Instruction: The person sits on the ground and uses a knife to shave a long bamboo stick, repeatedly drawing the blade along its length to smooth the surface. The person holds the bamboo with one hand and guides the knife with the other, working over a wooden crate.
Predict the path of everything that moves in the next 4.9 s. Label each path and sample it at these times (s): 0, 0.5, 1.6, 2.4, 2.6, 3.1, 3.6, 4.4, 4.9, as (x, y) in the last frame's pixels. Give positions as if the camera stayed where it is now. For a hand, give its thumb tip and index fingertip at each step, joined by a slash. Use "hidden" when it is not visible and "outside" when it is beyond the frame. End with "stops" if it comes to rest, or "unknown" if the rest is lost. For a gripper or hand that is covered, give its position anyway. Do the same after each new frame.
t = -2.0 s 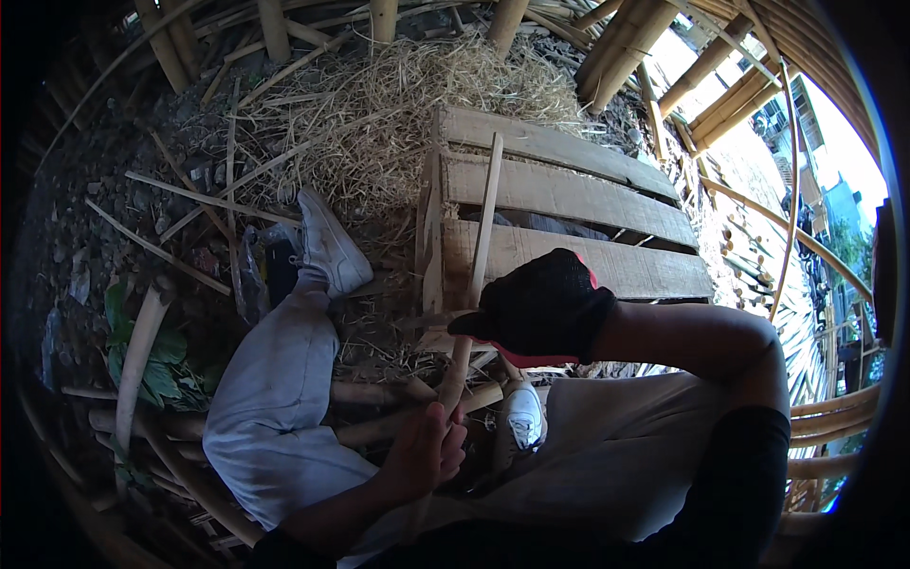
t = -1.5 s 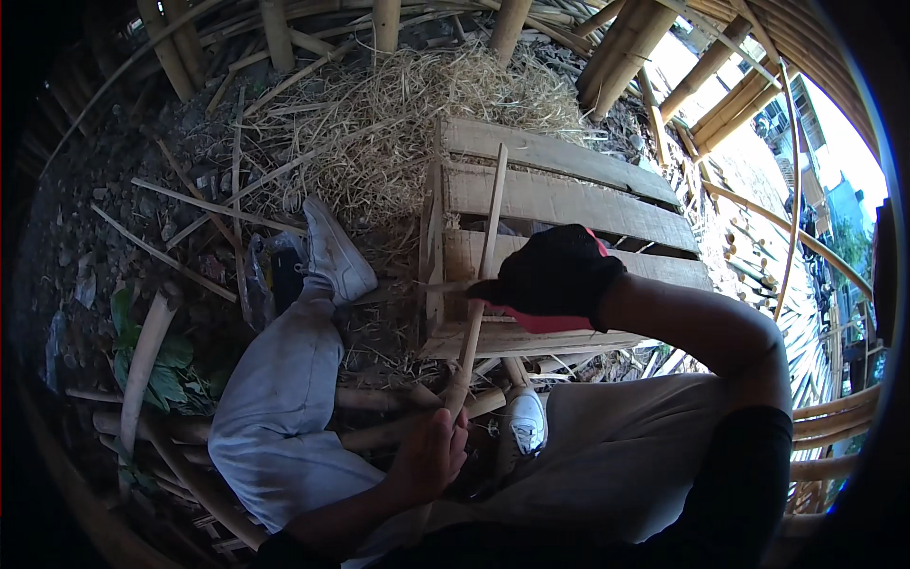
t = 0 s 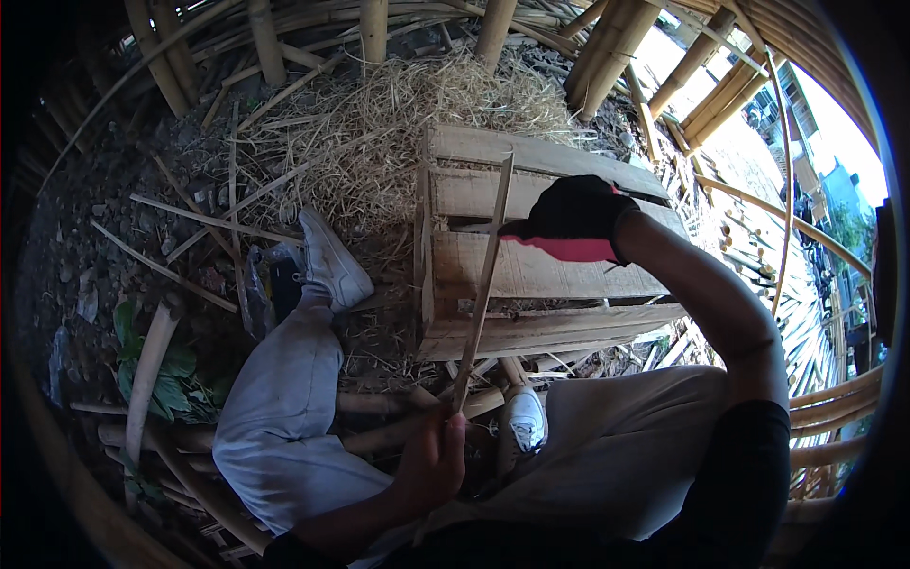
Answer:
long split bamboo stick: (468, 356) (471, 356) (475, 364) (474, 373) (450, 362) (446, 359) (462, 354) (461, 351) (458, 343)
small knife with pink handle: (495, 228) (481, 273) (500, 254) (550, 168) (587, 147) (483, 215) (500, 178) (505, 162) (497, 155)
left hand: (459, 418)/(461, 416) (461, 418)/(461, 415) (472, 420)/(465, 415) (477, 408)/(464, 410) (457, 401)/(444, 403) (443, 413)/(442, 410) (455, 418)/(445, 406) (462, 415)/(448, 399) (451, 414)/(446, 407)
right hand: (511, 234)/(556, 234) (494, 265)/(541, 257) (518, 261)/(561, 247) (554, 167)/(591, 167) (582, 128)/(617, 145) (499, 221)/(516, 214) (505, 155)/(537, 181) (517, 151)/(549, 158) (507, 175)/(523, 173)

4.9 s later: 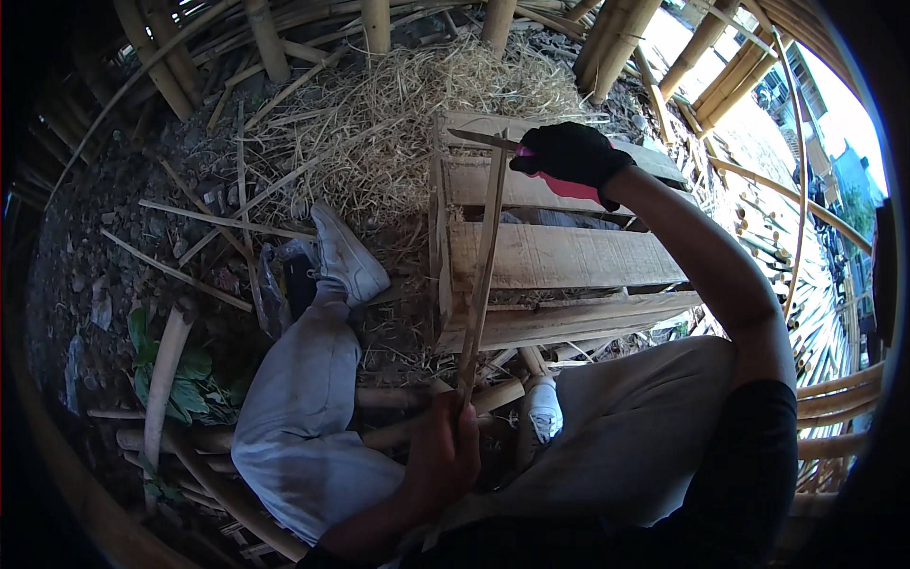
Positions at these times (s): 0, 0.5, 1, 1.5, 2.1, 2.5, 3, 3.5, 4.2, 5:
long split bamboo stick: (472, 339) (466, 341) (466, 343) (470, 335) (467, 333) (462, 335) (473, 335) (437, 339) (432, 338) (454, 333)
small knife with pink handle: (502, 144) (493, 145) (509, 125) (493, 117) (472, 106) (473, 97) (503, 94) (587, 85) (585, 84) (567, 121)
left hand: (468, 412)/(462, 403) (467, 412)/(458, 403) (469, 418)/(459, 405) (464, 415)/(457, 406) (464, 411)/(458, 402) (463, 410)/(456, 403) (471, 414)/(464, 404) (435, 403)/(434, 398) (430, 405)/(430, 404) (447, 412)/(450, 414)
right hand: (514, 164)/(530, 161) (505, 125)/(533, 159) (529, 98)/(559, 118) (568, 98)/(574, 110) (480, 129)/(493, 121) (469, 125)/(475, 131) (509, 131)/(502, 139) (596, 126)/(588, 132) (573, 95)/(575, 109) (574, 135)/(585, 150)

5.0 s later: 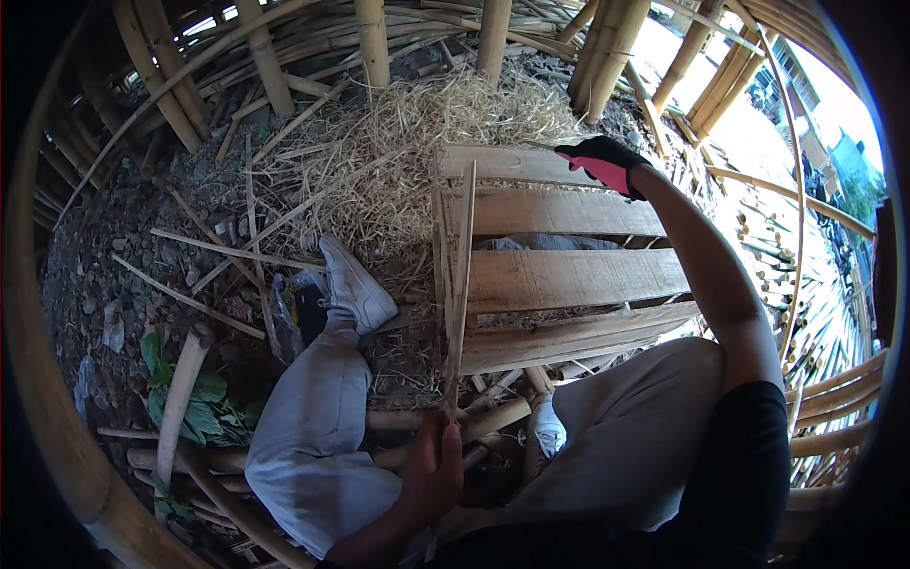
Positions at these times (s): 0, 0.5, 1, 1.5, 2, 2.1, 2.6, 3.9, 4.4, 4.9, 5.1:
long split bamboo stick: (455, 356) (446, 361) (450, 361) (452, 359) (462, 362) (466, 364) (473, 366) (482, 377) (474, 380) (472, 377) (463, 379)
small knife with pink handle: (555, 148) (534, 177) (522, 173) (543, 140) (521, 162) (507, 206) (475, 308) (486, 323) (520, 237) (493, 295) (473, 309)
left hand: (450, 429)/(454, 432) (448, 428)/(451, 432) (447, 425)/(450, 428) (449, 422)/(453, 427) (457, 426)/(464, 431) (460, 426)/(468, 432) (459, 421)/(475, 439) (467, 414)/(486, 448) (462, 412)/(480, 439) (460, 416)/(479, 435) (454, 418)/(476, 436)
right hand: (562, 161)/(574, 174) (548, 173)/(562, 185) (531, 180)/(551, 184) (543, 153)/(552, 160) (528, 157)/(544, 195) (513, 180)/(541, 225) (493, 301)/(502, 284) (494, 284)/(531, 302) (537, 213)/(557, 240) (499, 253)/(517, 261) (489, 288)/(521, 298)

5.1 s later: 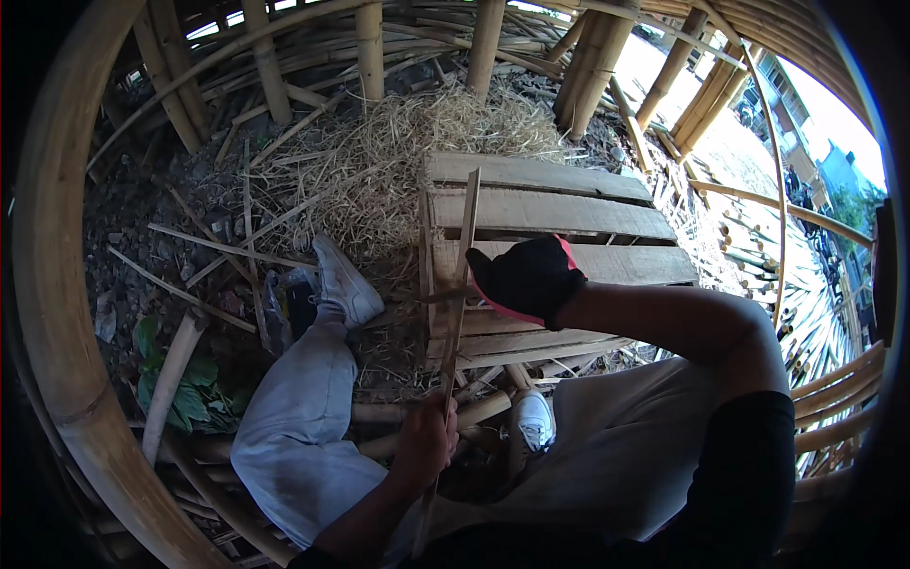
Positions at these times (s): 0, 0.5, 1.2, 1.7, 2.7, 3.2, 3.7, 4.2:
small knife with pink handle: (461, 293) (479, 238) (471, 288) (478, 269) (465, 298) (460, 268) (456, 288) (447, 317)
left hand: (440, 396)/(461, 415) (448, 391)/(463, 420) (446, 400)/(464, 425) (447, 394)/(460, 411) (428, 396)/(445, 422) stops
right hand: (475, 272)/(505, 286) (500, 209)/(523, 235) (479, 252)/(507, 269) (488, 223)/(518, 243) (482, 311)/(501, 299) (475, 288)/(508, 280) (471, 299)/(505, 283) (467, 302)/(498, 287)

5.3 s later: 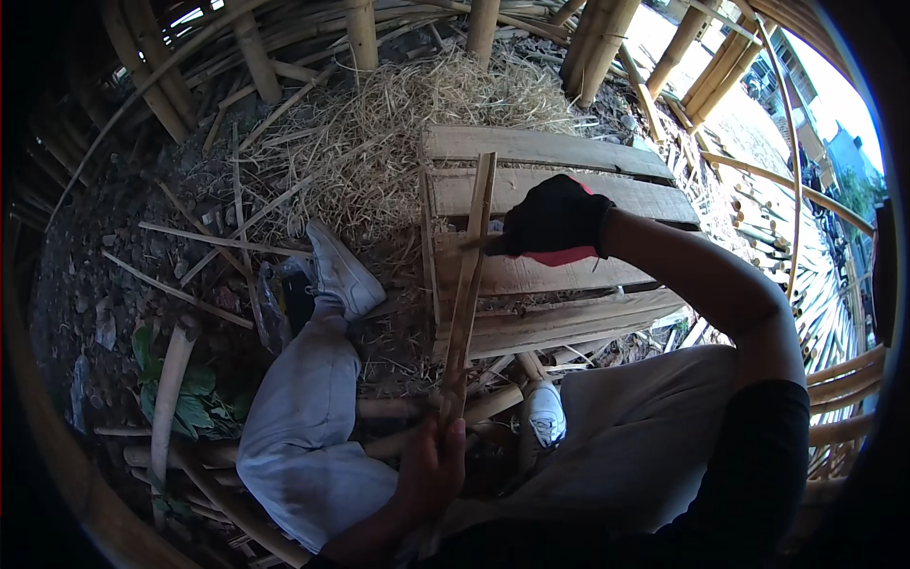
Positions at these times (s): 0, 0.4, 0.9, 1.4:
small knife with pink handle: (481, 243) (479, 247) (510, 165) (581, 111)
right hand: (496, 250)/(522, 245) (497, 235)/(524, 229) (514, 187)/(540, 188) (573, 120)/(602, 133)

